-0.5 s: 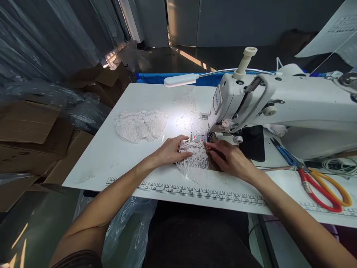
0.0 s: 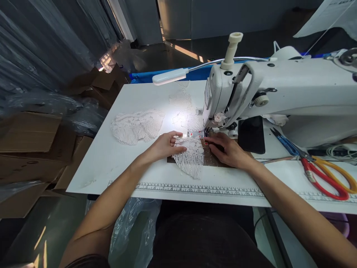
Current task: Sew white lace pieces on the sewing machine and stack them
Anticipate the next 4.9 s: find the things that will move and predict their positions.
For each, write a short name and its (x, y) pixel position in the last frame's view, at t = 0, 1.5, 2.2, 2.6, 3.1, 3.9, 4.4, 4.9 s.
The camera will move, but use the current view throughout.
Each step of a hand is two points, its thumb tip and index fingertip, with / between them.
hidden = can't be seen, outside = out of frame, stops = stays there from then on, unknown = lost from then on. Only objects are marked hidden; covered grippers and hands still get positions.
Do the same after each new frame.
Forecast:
white lace piece: (190, 156) (190, 155) (196, 155) (198, 154) (199, 152) (199, 146) (199, 142) (199, 136)
left hand: (188, 151)/(184, 137) (190, 144)/(188, 138) (202, 148)/(204, 141) (203, 146)/(205, 139) (203, 147)/(206, 138) (203, 148)/(204, 146) (204, 148)/(204, 140) (205, 143)/(204, 134)
right hand: (210, 147)/(202, 140) (210, 161)/(198, 158) (211, 157)/(202, 152) (211, 154)/(202, 149) (212, 154)/(203, 148) (212, 155)/(204, 149) (211, 150)/(205, 143) (213, 148)/(208, 138)

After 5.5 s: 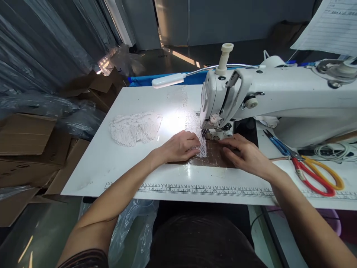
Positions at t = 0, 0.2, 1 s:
right hand: (225, 149)/(217, 144) (219, 154)/(212, 148) (211, 156)/(200, 151)

